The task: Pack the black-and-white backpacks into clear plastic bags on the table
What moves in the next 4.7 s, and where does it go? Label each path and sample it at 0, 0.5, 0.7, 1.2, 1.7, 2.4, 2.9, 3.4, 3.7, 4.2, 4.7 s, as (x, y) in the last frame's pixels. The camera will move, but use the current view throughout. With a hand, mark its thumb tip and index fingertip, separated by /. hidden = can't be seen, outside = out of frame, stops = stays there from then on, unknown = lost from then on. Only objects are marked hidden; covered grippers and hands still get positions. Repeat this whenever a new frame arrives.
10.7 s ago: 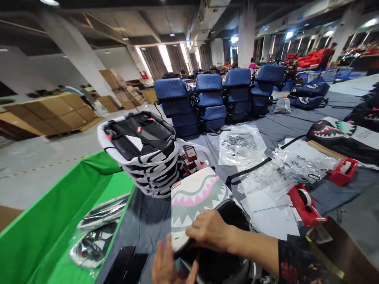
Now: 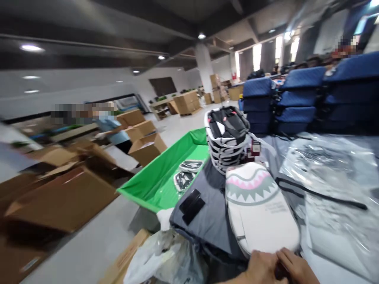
white backpack with shark-mouth print: (261, 211) (258, 224) (256, 220) (255, 220) (264, 226) (273, 224) (273, 223) (269, 234) (263, 230) (242, 207) (257, 203)
left hand: outside/(284, 277) (269, 279)/(266, 274) (266, 274)/(265, 275) outside (310, 174)/(303, 184) (340, 232)/(313, 214) (324, 211)/(302, 210) (268, 194)/(251, 199) (245, 176)/(230, 184) (242, 164)/(228, 173) (297, 281)/(317, 273)
right hand: (284, 267)/(274, 264) (302, 218)/(302, 222) (290, 203)/(288, 203) (301, 282)/(292, 265) (295, 179)/(313, 194) (312, 273)/outside (285, 231)/(308, 252) unknown

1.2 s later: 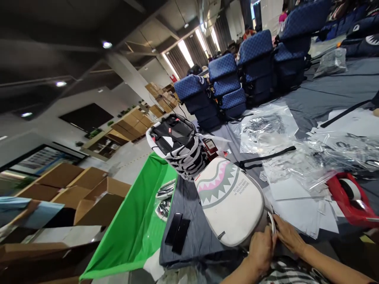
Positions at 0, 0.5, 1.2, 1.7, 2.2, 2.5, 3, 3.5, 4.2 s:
white backpack with shark-mouth print: (232, 204) (224, 214) (224, 211) (224, 209) (222, 223) (223, 218) (204, 209) (208, 200) (208, 200)
white tissue paper sheet: hidden hidden hidden hidden hidden hidden (291, 214) (303, 212) (295, 209)
left hand: (275, 235)/(273, 232) (224, 158)/(226, 167) (229, 207)/(231, 192) (219, 195)/(224, 193) (175, 208)/(180, 212) (160, 198)/(158, 209) (169, 179)/(164, 193) (242, 249)/(249, 234) unknown
right hand: (274, 227)/(266, 219) (222, 165)/(238, 169) (246, 237)/(267, 233) (222, 217)/(242, 221) unknown

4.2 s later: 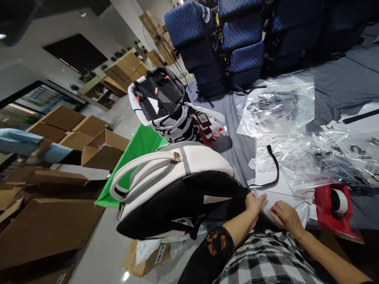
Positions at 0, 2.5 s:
white tissue paper sheet: (272, 207) (87, 205)
right hand: (269, 208)/(271, 212) (126, 148)/(162, 142)

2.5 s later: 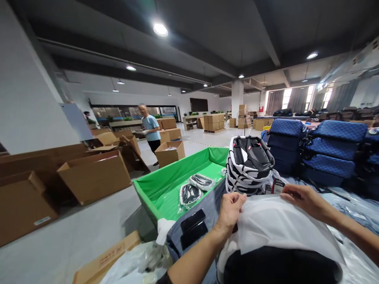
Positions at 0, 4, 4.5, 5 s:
white backpack with shark-mouth print: (278, 252) outside outside outside
white tissue paper sheet: (281, 225) (313, 277) (300, 241) (299, 243)
left hand: (249, 192)/(245, 206) (283, 279)/(263, 258) (282, 276)/(264, 238) (257, 239)/(261, 236)
right hand: (279, 195)/(284, 202) (318, 268)/(334, 279) (308, 238)/(323, 250) (318, 252)/(316, 248)

